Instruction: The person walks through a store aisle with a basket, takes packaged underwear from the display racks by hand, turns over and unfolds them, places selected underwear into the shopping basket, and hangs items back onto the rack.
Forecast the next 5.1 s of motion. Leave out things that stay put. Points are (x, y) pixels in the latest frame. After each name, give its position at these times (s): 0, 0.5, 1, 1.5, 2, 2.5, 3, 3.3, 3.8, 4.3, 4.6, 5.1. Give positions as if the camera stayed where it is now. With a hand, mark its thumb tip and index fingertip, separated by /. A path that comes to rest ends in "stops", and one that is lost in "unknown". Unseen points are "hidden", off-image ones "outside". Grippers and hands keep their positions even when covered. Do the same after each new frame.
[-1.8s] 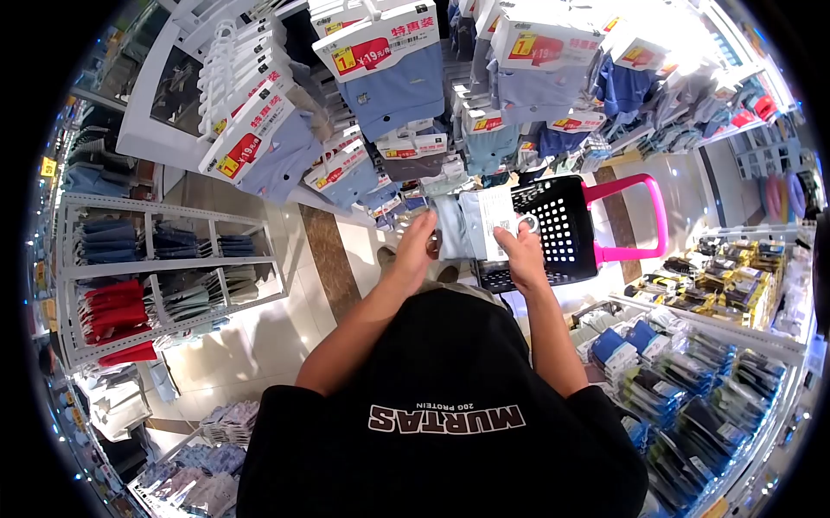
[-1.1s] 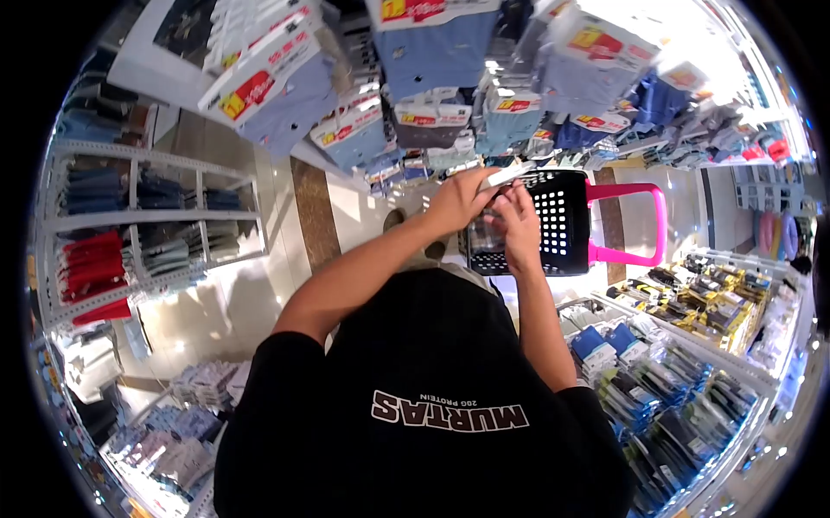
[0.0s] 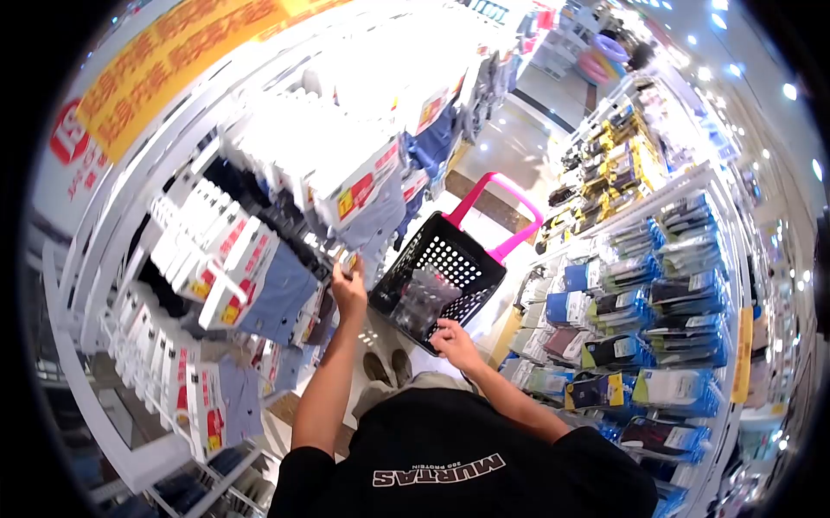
black shopping basket with pink handle: (441, 278) (441, 278) (450, 276) (455, 269) (471, 238) (495, 213) (522, 189) stops
pale gray-blue underwear pack: (349, 265) (360, 255) (372, 245) stops
navy blue underwear pack: (407, 200) (407, 200) (407, 200) (407, 200) (407, 200) (410, 198) (430, 196) (464, 191) (484, 192) (483, 187) (482, 185) (488, 182)
left hand: (361, 263)/(349, 258) (376, 361)/(373, 360) (349, 368)/(349, 372) (427, 321)/(423, 322) (426, 319)/(421, 320) (416, 199)/(389, 197) (440, 199)/(431, 200) (478, 200)/(472, 186) (467, 193)/(460, 195) (486, 179)/(478, 177) (486, 177)/(472, 175) (502, 178)/(484, 174)
right hand: (432, 340)/(438, 323) (449, 333)/(456, 321) (524, 225)/(539, 210) (526, 200)/(527, 193) (550, 170)/(552, 161) (560, 185)/(566, 176) (489, 207)/(487, 201) (479, 199)/(470, 189) (508, 177)/(501, 176) (508, 177)/(501, 173) (512, 170)/(517, 153) (500, 192)/(501, 179)

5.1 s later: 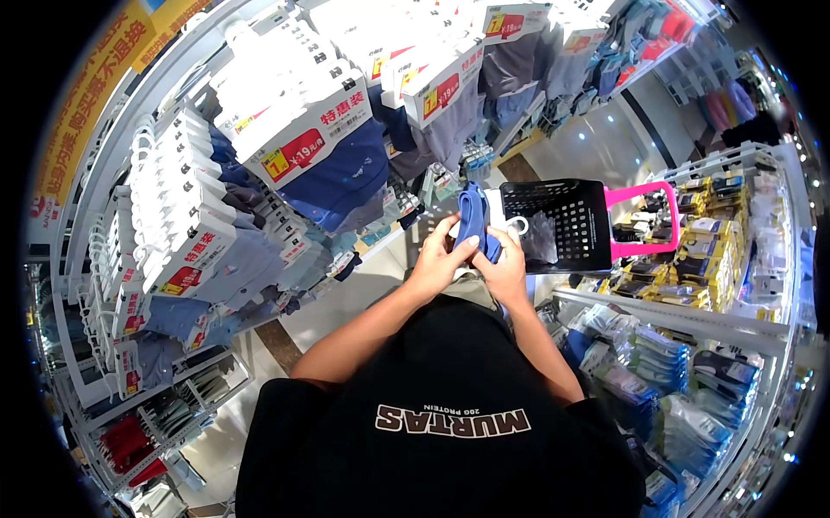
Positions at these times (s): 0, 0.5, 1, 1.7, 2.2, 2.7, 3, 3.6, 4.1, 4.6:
navy blue underwear pack: (477, 223) (470, 226) (463, 229) (415, 221) (375, 218) (366, 206) stops
dark gray underwear pack: (415, 156) (415, 156) (415, 156) (415, 156) (415, 156) hidden hidden hidden (453, 122) (480, 185)
left hand: (474, 238)/(463, 215) (464, 245)/(458, 217) (433, 228)/(436, 216) (418, 255)/(409, 228) (367, 221)/(365, 213) (353, 208)/(350, 202) (354, 212)/(348, 205) (369, 244)/(352, 240) (387, 249)/(373, 249) (455, 242)/(440, 235)
right hand: (470, 253)/(487, 231) (458, 259)/(467, 238) (477, 236)/(475, 231) (408, 251)/(412, 222) (389, 262)/(392, 216) (411, 235)/(418, 202) (445, 158)/(459, 131) (437, 138)/(437, 111) (435, 145)/(429, 122) (485, 157)/(477, 152)

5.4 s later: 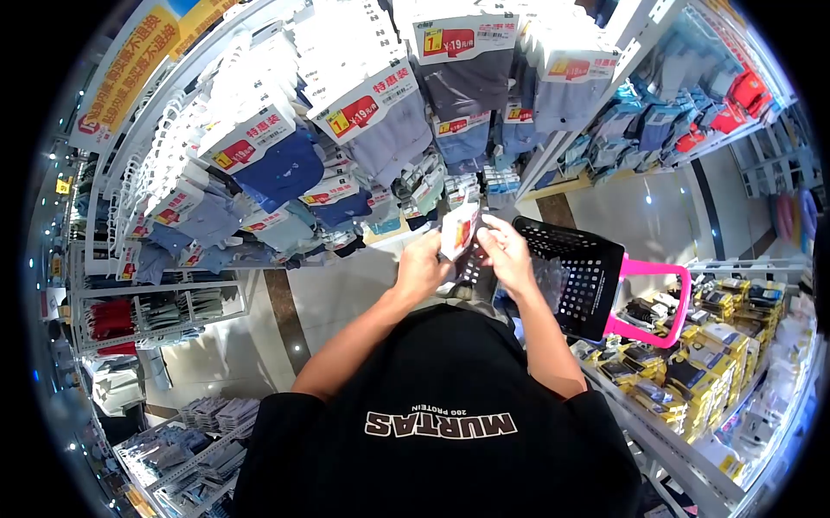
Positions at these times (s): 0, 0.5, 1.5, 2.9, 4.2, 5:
dark gray underwear pack: (462, 237) (466, 245) (460, 247) (469, 271) (372, 273) (328, 278)
left hand: (454, 257)/(456, 240) (435, 274)/(437, 243) (456, 258)/(450, 258) (458, 267)/(455, 252) (376, 277)/(378, 265) (336, 283)/(336, 269)
right hand: (485, 229)/(482, 219) (494, 248)/(489, 231) (470, 264)/(476, 251) (478, 283)/(474, 277) (469, 346)/(478, 341) (428, 323)/(431, 314)

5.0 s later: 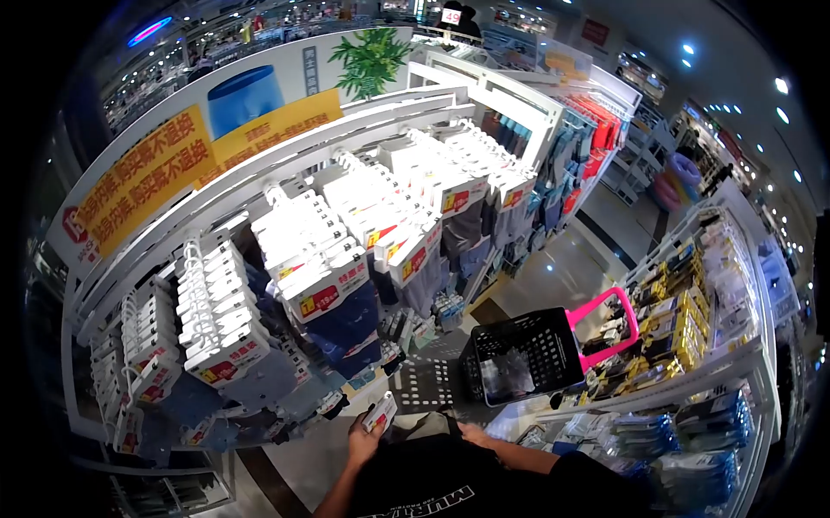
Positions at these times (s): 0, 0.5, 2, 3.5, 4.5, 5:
dark gray underwear pack: (381, 416) (367, 422) (360, 419) (353, 433) (359, 422) (376, 409)
left hand: (383, 421)/(374, 411) (368, 431)/(359, 421) (357, 432)/(343, 420) (354, 440)/(344, 433) (357, 428)/(350, 420) (378, 417)/(368, 407)
right hand: (454, 435)/(451, 427) (449, 429)/(452, 424) (461, 420)/(465, 415) (477, 429)/(479, 429) (451, 422)/(458, 412) (471, 426)/(476, 427)

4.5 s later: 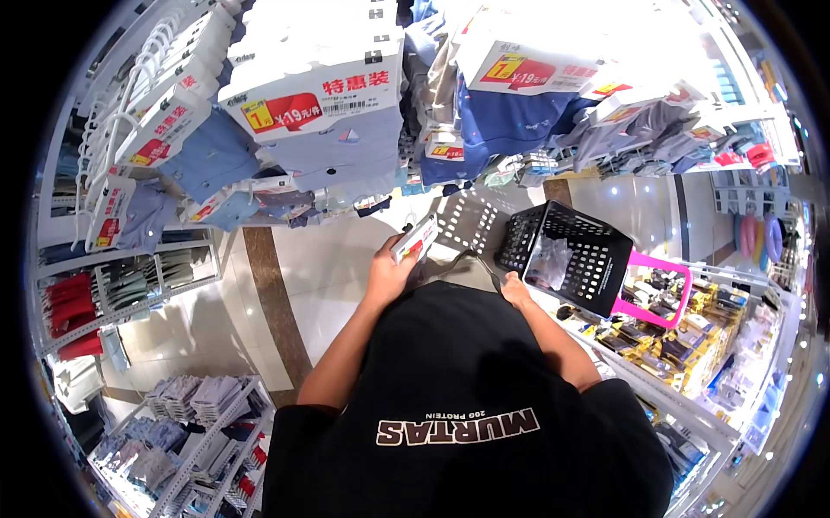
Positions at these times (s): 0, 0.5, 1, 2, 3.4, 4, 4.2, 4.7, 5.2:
dark gray underwear pack: (416, 242) (441, 235) (496, 239) (565, 182) (575, 134) stops
light blue underwear pack: hidden hidden hidden (610, 144) (610, 144) (638, 158) (630, 195) (612, 238) (601, 229)
left hand: (417, 250)/(409, 237) (446, 247)/(438, 230) (508, 251)/(499, 237) (543, 208)/(529, 189) (552, 240)/(543, 234) (540, 245)/(532, 239) (561, 240)/(553, 233) (614, 243)/(616, 247) (613, 238)/(612, 232)
right hand: (495, 282)/(504, 276) (514, 300)/(516, 302) (534, 287)/(532, 279) (597, 190)/(594, 183) (637, 139)/(650, 128) (657, 158)/(655, 149) (652, 185)/(648, 180) (640, 230)/(637, 216) (617, 262)/(617, 235)

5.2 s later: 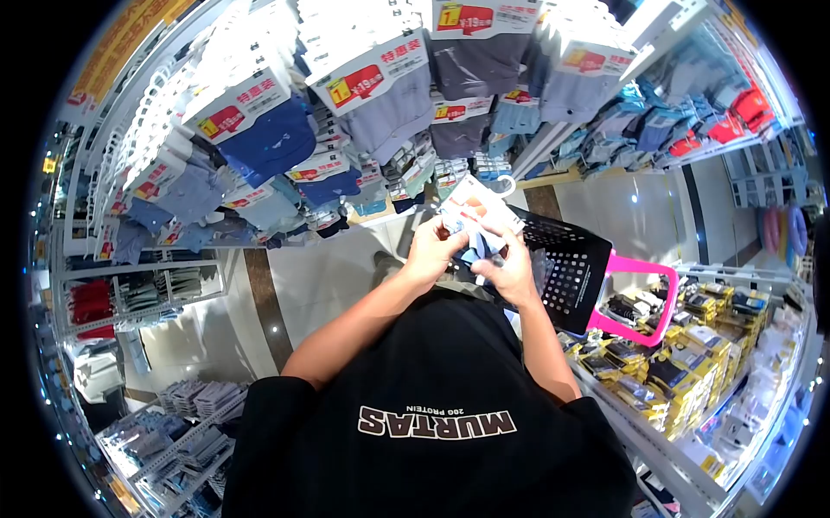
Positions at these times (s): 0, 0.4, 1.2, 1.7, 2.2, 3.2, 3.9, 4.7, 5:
black shopping basket with pink handle: (562, 269) (562, 269) (562, 269) (562, 269) (562, 269) (562, 269) (552, 265) (557, 266) (553, 252)
light blue underwear pack: (476, 224) (473, 236) (493, 226) (507, 181) hidden hidden hidden hidden hidden
left hand: (469, 231)/(472, 224) (447, 215)/(458, 226) (489, 232)/(476, 227) (470, 216)/(459, 192) (435, 198)/(431, 187) (373, 260)/(369, 257) (421, 226)/(419, 227) (436, 282)/(430, 285) (452, 270)/(447, 272)
right hand: (473, 260)/(486, 227) (506, 223)/(490, 224) (514, 217)/(520, 206) (535, 151)/(532, 150) (576, 108)/(583, 102) (509, 264)/(511, 268) (606, 311)/(614, 312) (661, 281)/(662, 283) (655, 237)/(655, 243)

